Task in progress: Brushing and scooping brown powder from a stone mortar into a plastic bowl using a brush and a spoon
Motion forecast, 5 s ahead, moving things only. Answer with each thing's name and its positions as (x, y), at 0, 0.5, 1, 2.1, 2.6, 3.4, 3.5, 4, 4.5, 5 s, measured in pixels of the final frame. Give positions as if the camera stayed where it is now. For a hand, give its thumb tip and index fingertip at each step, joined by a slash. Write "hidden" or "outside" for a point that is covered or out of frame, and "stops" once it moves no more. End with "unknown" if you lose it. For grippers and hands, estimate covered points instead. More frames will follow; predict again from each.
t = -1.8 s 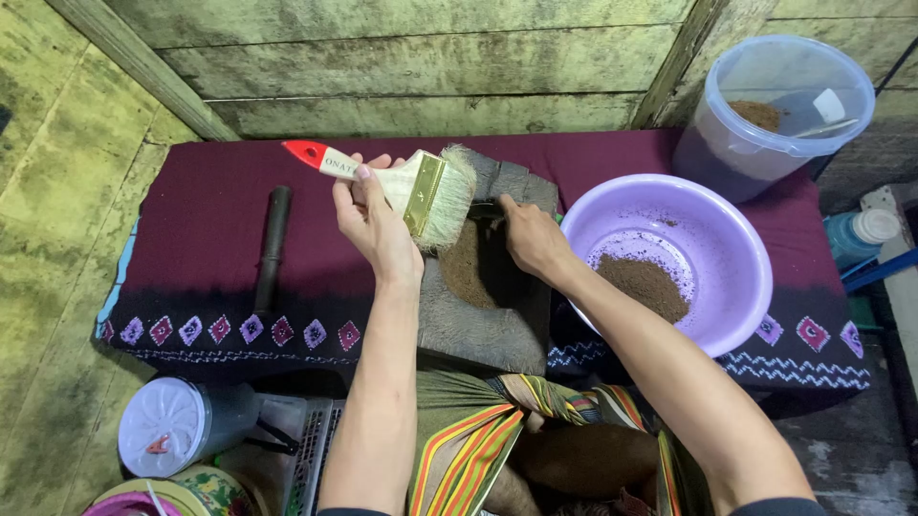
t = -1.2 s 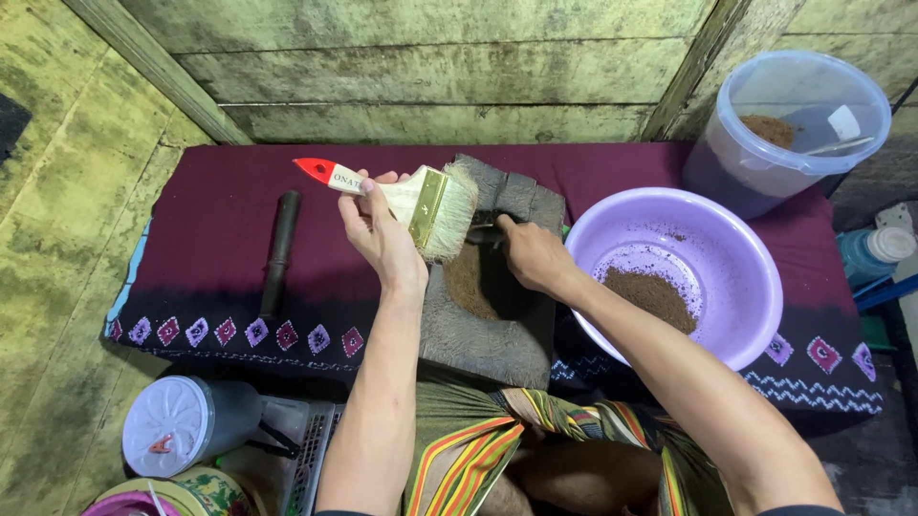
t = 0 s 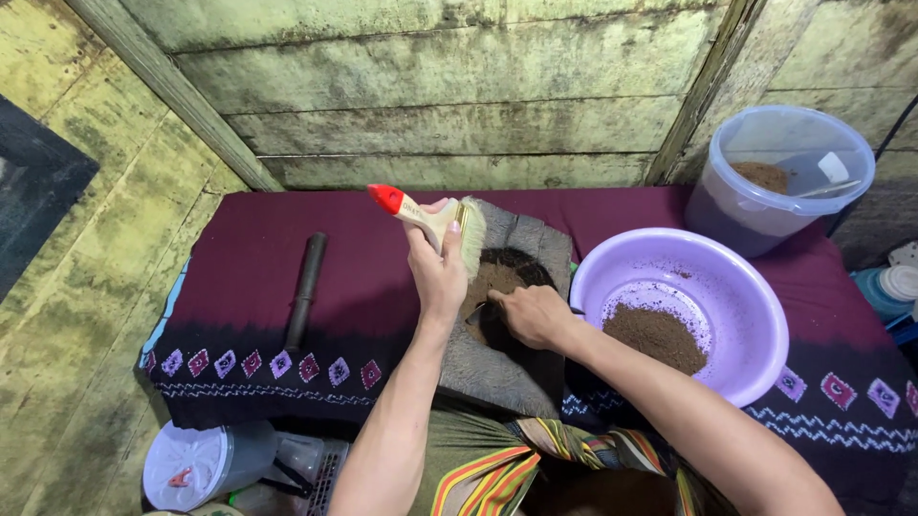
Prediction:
paintbrush with red-tipped handle: (438, 221) (436, 233) (443, 239) (443, 243) (455, 244) (454, 239) (457, 242) (467, 245) (459, 243) (441, 244)
metal spoon: (491, 304) (498, 272) (504, 322) (515, 277) (513, 304) (523, 323) (521, 309) (501, 305) (502, 294) (504, 293)
left hand: (457, 223)/(438, 209) (458, 230)/(440, 217) (462, 235)/(449, 228) (463, 243)/(449, 232) (472, 240)/(463, 233) (472, 241)/(461, 228) (476, 242)/(467, 230) (483, 249)/(475, 236) (474, 245)/(468, 229) (492, 262)/(442, 233)
right hand: (516, 309)/(499, 297) (516, 295)/(512, 282) (529, 320)/(517, 314) (535, 286)/(532, 280) (531, 300)/(526, 295) (545, 317)/(551, 329) (538, 306)/(528, 300) (518, 312)/(519, 322) (515, 302)/(500, 297) (521, 298)/(510, 293)

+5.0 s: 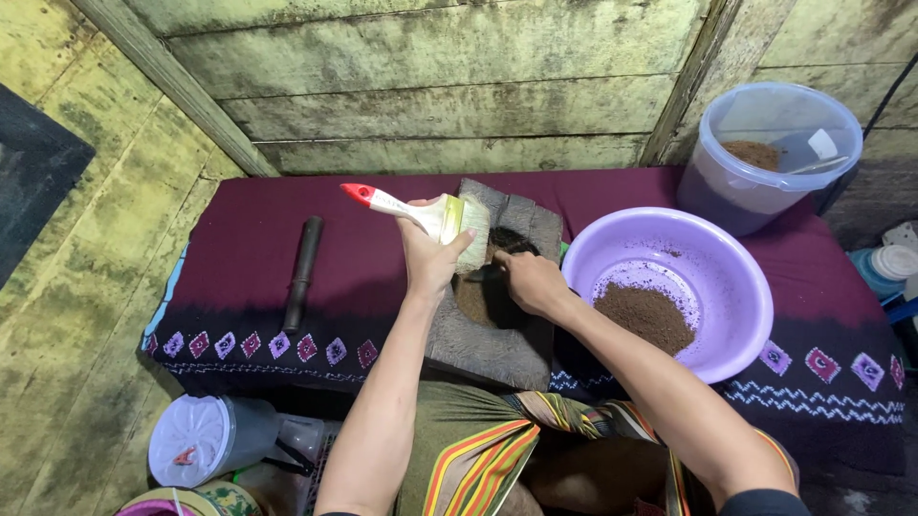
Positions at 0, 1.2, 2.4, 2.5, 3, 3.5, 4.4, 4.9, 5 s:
paintbrush with red-tipped handle: (427, 216) (431, 220) (427, 222) (427, 222) (425, 219) (431, 221) (405, 211) stops
metal spoon: (492, 267) (505, 299) (491, 257) (490, 262) (503, 293) (490, 277) (488, 291) (483, 265) (477, 268)
left hand: (477, 234)/(428, 206) (464, 233)/(431, 208) (462, 229)/(424, 211) (462, 229)/(425, 209) (463, 228)/(426, 207) (468, 231)/(431, 207) (444, 219)/(415, 196) stops
right hand: (509, 270)/(498, 267) (526, 300)/(533, 309) (507, 279)/(496, 255) (506, 280)/(495, 256) (524, 293)/(525, 298) (508, 287)/(497, 276) (497, 289)/(491, 297) (505, 273)/(496, 265) (501, 281)/(487, 272)

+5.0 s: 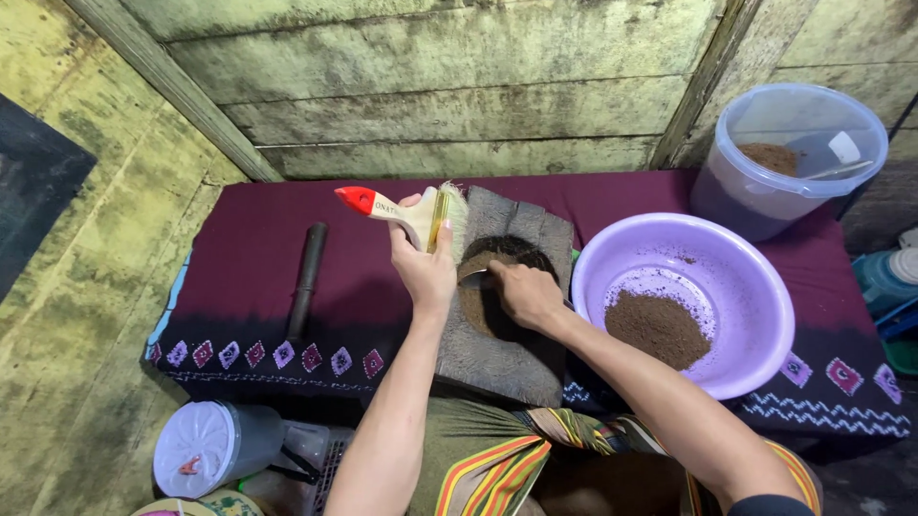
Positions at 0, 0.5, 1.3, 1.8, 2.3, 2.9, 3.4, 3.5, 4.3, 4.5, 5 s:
metal spoon: (483, 272) (498, 288) (488, 268) (503, 308) (481, 273) (498, 278) (503, 317) (504, 315) (503, 282) (495, 282) (506, 303)
right hand: (508, 286)/(494, 276) (527, 290)/(514, 287) (511, 282)/(501, 271) (528, 305)/(526, 313) (510, 285)/(493, 276) (518, 278)/(506, 272) (527, 308)/(529, 319) (532, 311)/(536, 318) (525, 283)/(515, 281) (517, 285)/(506, 280) (527, 301)/(533, 314)

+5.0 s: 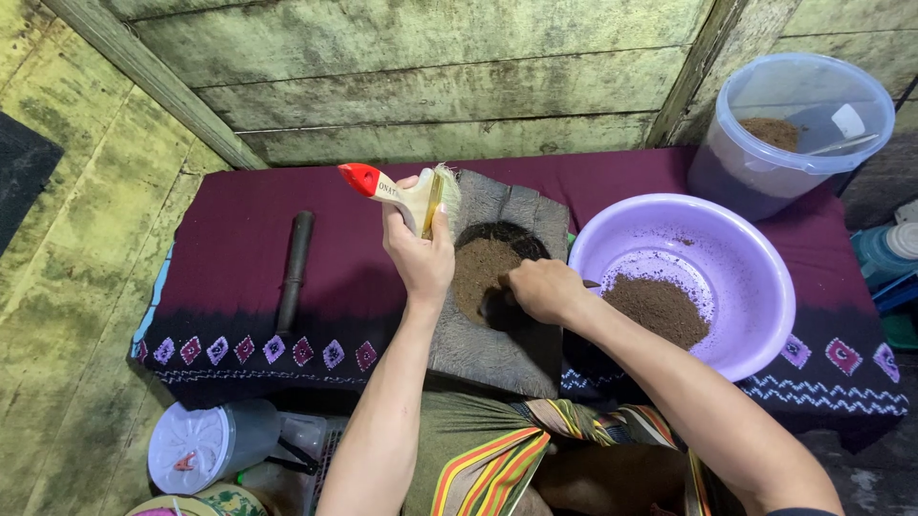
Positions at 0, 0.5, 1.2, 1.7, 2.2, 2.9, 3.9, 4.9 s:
paintbrush with red-tipped handle: (409, 198) (413, 198) (411, 199) (411, 197) (417, 197) (416, 201) (435, 203) (512, 314)
metal spoon: (501, 288) (487, 290) (494, 292) (491, 266) (509, 267) (516, 294) (504, 311) (532, 278)
left hand: (444, 205)/(419, 187) (445, 206)/(424, 184) (445, 206)/(423, 187) (445, 205)/(422, 185) (451, 206)/(429, 185) (449, 206)/(428, 185) (456, 211)/(442, 187) (488, 342)/(524, 302)
right hand: (522, 285)/(528, 298) (505, 284)/(506, 299) (520, 286)/(521, 293) (513, 266)/(504, 260) (530, 258)/(522, 254) (540, 288)/(547, 297) (526, 314)/(533, 317) (552, 297)/(557, 293)

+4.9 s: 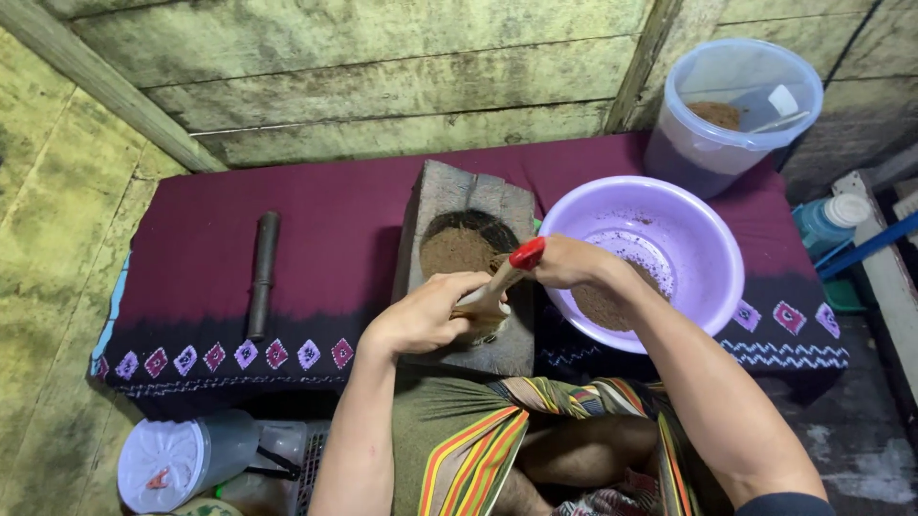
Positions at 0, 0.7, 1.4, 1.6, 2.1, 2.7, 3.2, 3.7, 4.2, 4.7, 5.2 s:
paintbrush with red-tipped handle: (488, 295) (510, 250) (503, 274) (489, 251) (472, 190) (422, 227) (415, 222) (419, 218) (415, 217) (417, 219) (424, 221)
metal spoon: (505, 261) (639, 265) (632, 273) (622, 273) (590, 243) (502, 230) (504, 260) (483, 256) (497, 253) (498, 271) (493, 287)
left hand: (465, 324)/(499, 283) (515, 267)/(521, 247) (506, 311)/(486, 296) (498, 287)/(484, 272) (480, 224)/(468, 188) (453, 234)/(433, 210) (447, 229)/(430, 207) (447, 220)/(435, 205) (444, 218)/(432, 205) (447, 222)/(435, 208) (455, 228)/(444, 213)
right hand: (525, 277)/(530, 274) (651, 260)/(638, 258) (650, 262)/(637, 253) (641, 264)/(631, 255) (605, 248)/(595, 240) (516, 239)/(513, 233) (526, 275)/(523, 280) (492, 269)/(490, 271) (511, 255)/(506, 253) (518, 274)/(523, 277) (512, 288)/(517, 289)

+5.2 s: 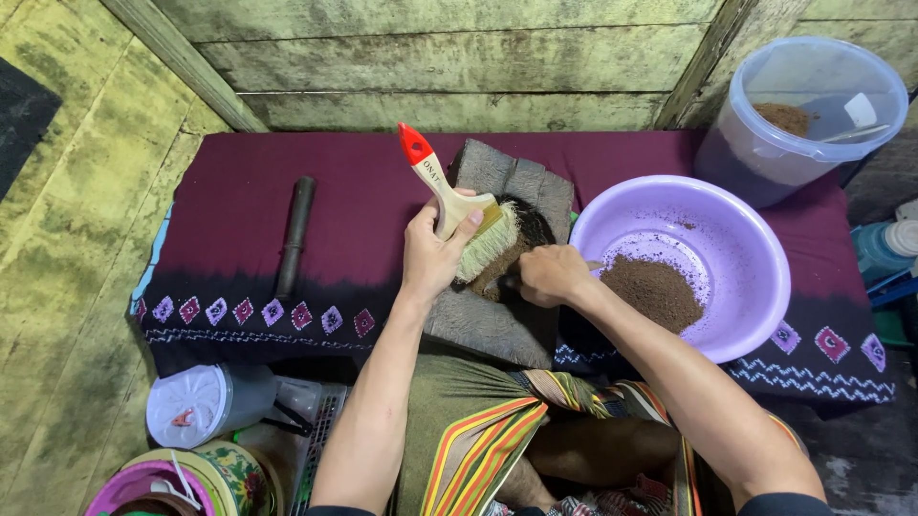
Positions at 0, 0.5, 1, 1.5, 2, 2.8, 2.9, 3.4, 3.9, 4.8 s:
paintbrush with red-tipped handle: (455, 205) (456, 213) (516, 256) (500, 221) (500, 227) (430, 203) (429, 200) (408, 203) (412, 202) (418, 199)
metal spoon: (516, 278) (516, 272) (561, 231) (642, 230) (667, 266) (526, 212) (522, 210) (499, 206) (503, 260) (494, 282)
left hand: (486, 215)/(476, 199) (490, 227)/(482, 206) (527, 280)/(519, 273) (523, 246)/(500, 242) (513, 248)/(503, 237) (458, 196)/(444, 190) (460, 194)/(443, 190) (434, 189)/(423, 187) stops
right hand: (535, 281)/(541, 282) (517, 282)/(520, 265) (561, 243)/(572, 244) (632, 244)/(653, 250) (680, 264)/(677, 262) (537, 236)/(533, 231) (536, 227)/(534, 226) (520, 216)/(516, 215) (527, 257)/(519, 256) (515, 287)/(524, 282)

